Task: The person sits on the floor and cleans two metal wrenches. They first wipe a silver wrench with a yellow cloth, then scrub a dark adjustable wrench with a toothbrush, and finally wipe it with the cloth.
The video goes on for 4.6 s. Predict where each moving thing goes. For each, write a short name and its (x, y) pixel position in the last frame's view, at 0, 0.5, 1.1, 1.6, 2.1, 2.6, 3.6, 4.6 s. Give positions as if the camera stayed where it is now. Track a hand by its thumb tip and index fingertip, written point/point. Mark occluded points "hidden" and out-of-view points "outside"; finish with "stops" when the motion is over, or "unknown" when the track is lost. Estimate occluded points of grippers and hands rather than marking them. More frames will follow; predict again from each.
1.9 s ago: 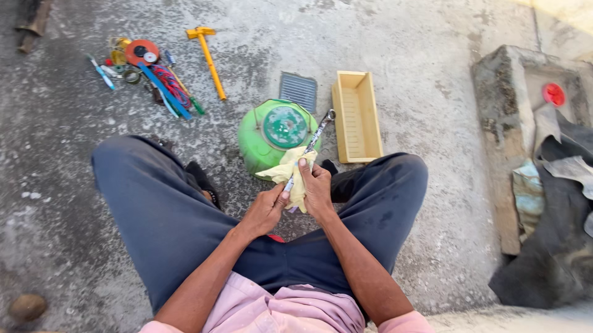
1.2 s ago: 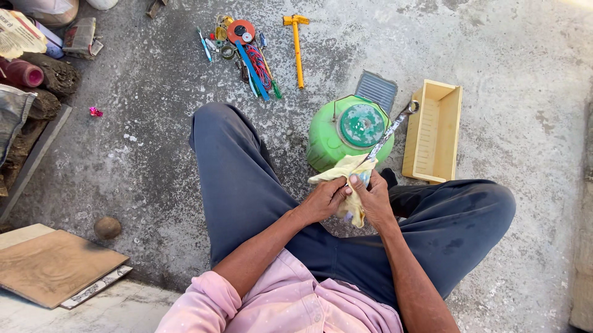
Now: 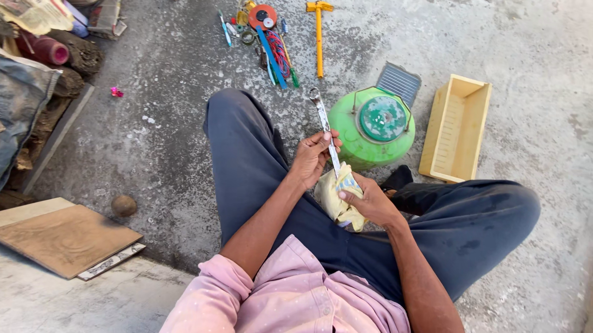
silver ring wrench: (330, 141) (324, 141) (324, 137) (329, 142) (327, 140) (336, 146) (350, 147) (374, 144)
pale yellow cloth: (339, 196) (341, 193) (344, 191) (362, 180) (357, 195) (351, 198) (344, 195) (375, 163)
left hand: (329, 135)/(336, 133) (317, 131)/(327, 129) (316, 129)/(327, 126) (331, 139)/(335, 133) (332, 140)/(336, 135) (343, 152)/(347, 147) (356, 162)/(364, 156) (364, 165)/(365, 166)
right hand: (339, 193)/(336, 184) (347, 184)/(340, 176) (351, 180)/(350, 176) (363, 177)/(359, 174) (380, 168)/(356, 175) (355, 175)/(349, 178) (355, 171)/(353, 180) (376, 167)/(374, 157)

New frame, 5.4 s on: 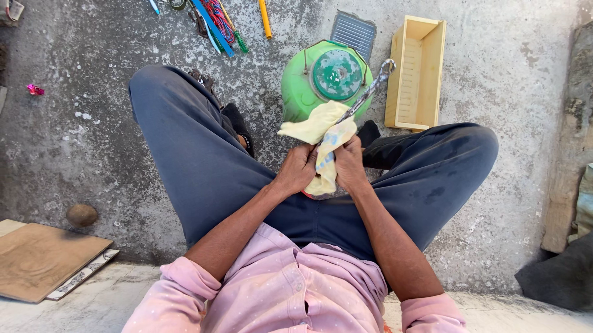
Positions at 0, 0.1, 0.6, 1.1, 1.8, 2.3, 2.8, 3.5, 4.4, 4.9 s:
silver ring wrench: (350, 112) (346, 111) (349, 111) (347, 113) (348, 117) (349, 122) (350, 121) (356, 125) (356, 132) (360, 130)
pale yellow cloth: (322, 139) (320, 144) (328, 134) (328, 137) (341, 127) (347, 123) (344, 126) (367, 113) (368, 126) (353, 129)
left hand: (321, 145)/(323, 146) (319, 144)/(322, 141) (319, 149)/(318, 156) (320, 148)/(318, 157) (320, 146)/(315, 158) (323, 148)/(317, 157) (323, 148)/(319, 157) (326, 153)/(317, 161) (326, 155)/(317, 170) (327, 151)/(320, 172)
right hand: (329, 134)/(325, 131) (324, 134)/(321, 133) (335, 126)/(330, 121) (333, 128)/(330, 124) (352, 120)/(349, 116) (359, 116)/(359, 111) (356, 118)/(351, 116) (392, 92)/(388, 86) (392, 116)/(385, 113) (384, 119)/(375, 108)

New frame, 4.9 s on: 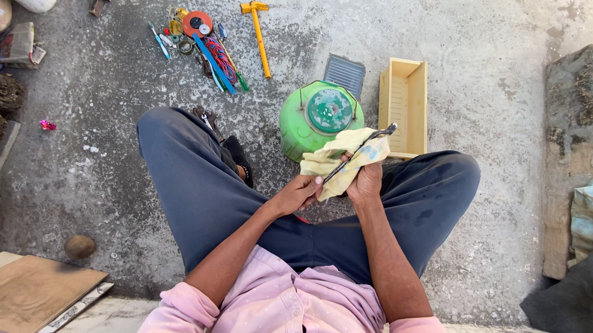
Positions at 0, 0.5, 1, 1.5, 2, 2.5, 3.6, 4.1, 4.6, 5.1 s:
silver ring wrench: (351, 158) (326, 138) (351, 140) (343, 141) (350, 149) (348, 131) (273, 133) (278, 139) (274, 140) (288, 138)
pale yellow cloth: (345, 157) (306, 174) (339, 151) (333, 155) (349, 148) (332, 162) (324, 165) (343, 154) (302, 185) (314, 181)
left hand: (321, 177)/(315, 197) (299, 166)/(300, 187) (321, 176)/(317, 185) (315, 177)/(309, 186) (318, 180)/(312, 191) (286, 144)/(296, 160) (256, 117)/(262, 115) (268, 125)/(276, 129) (267, 127)/(276, 121) (289, 136)/(299, 130)
right hand: (373, 148)/(364, 138) (309, 170)/(304, 169) (346, 150)/(339, 146) (343, 146)/(340, 140) (366, 137)/(359, 132) (339, 161)/(329, 157) (317, 173)/(314, 168) (321, 171)/(321, 161) (309, 182)/(300, 176) (318, 170)/(314, 174)

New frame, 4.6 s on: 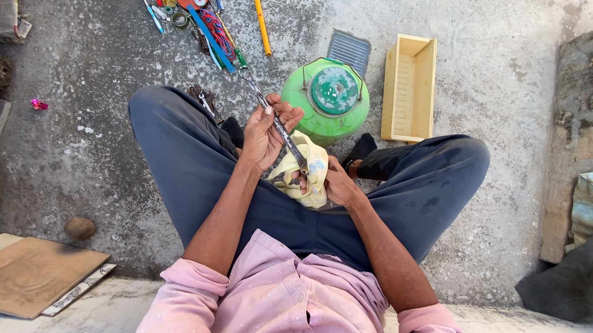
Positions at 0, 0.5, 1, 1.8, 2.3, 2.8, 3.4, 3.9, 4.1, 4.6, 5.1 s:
silver ring wrench: (276, 122) (291, 120) (324, 127) (342, 146) (280, 111) (334, 76) (442, 112) (398, 128) (399, 135) (411, 129) (411, 129)
pale yellow cloth: (304, 169) (317, 165) (343, 127) (357, 135) (345, 89) (337, 97) stops
left hand: (269, 108)/(278, 101) (292, 118)/(303, 112) (316, 147)/(317, 156) (324, 160)/(312, 171) (281, 135)/(284, 154) (356, 96)/(363, 102) (408, 94)/(410, 92) (398, 112)/(398, 111) (399, 117)/(402, 113) (384, 74)/(386, 68) (228, 71)/(224, 73)
right hand: (312, 166)/(303, 160) (321, 154)/(317, 157) (333, 136)/(326, 127) (396, 112)/(382, 109) (343, 68)/(337, 71) (362, 120)/(358, 113) (443, 110)/(442, 127) (402, 135)/(404, 143) (400, 147)/(404, 150) (394, 125)/(396, 129) (406, 94)/(407, 94)

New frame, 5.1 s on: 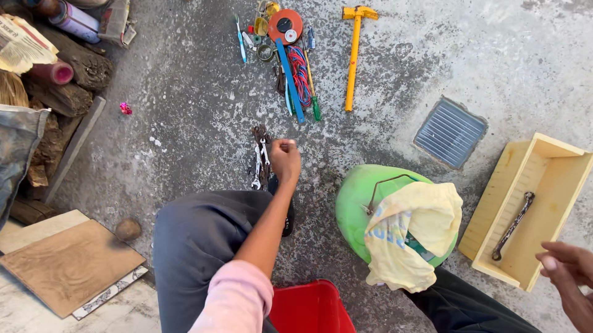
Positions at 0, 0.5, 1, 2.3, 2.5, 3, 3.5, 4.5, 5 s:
dark rusty open-end wrench: (262, 148) (262, 148) (268, 148) outside outside outside outside outside outside
left hand: (295, 142)/(290, 142) (283, 146)/(273, 142) (281, 146)/(277, 137) outside outside outside outside outside outside
right hand: (545, 256)/(549, 250) (510, 302)/(512, 303) (497, 290)/(499, 291) outside outside outside outside outside outside

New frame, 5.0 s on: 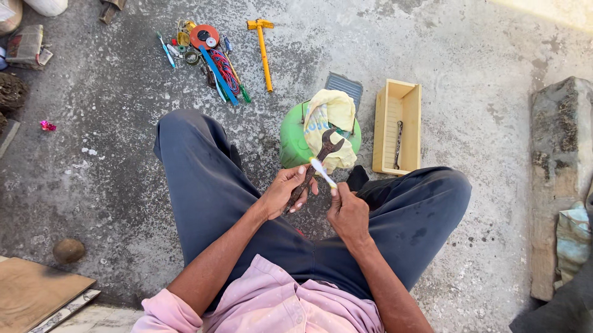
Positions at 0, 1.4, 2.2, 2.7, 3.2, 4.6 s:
dark rusty open-end wrench: (314, 167) (300, 151) (303, 153) (308, 156) (314, 164) (307, 157)
yellow and white toothbrush: (327, 178) (302, 191) (307, 186) (326, 157) (345, 143) (331, 155)
left hand: (304, 166)/(321, 164) (279, 143)/(311, 146) (281, 147)/(313, 149) (306, 166)/(318, 153) (310, 174)/(323, 164) (304, 165)/(318, 157)
right hand: (340, 180)/(343, 185) (310, 198)/(315, 202) (314, 193)/(317, 197) (335, 164)/(336, 167) (343, 159)/(345, 164) (342, 164)/(344, 168)

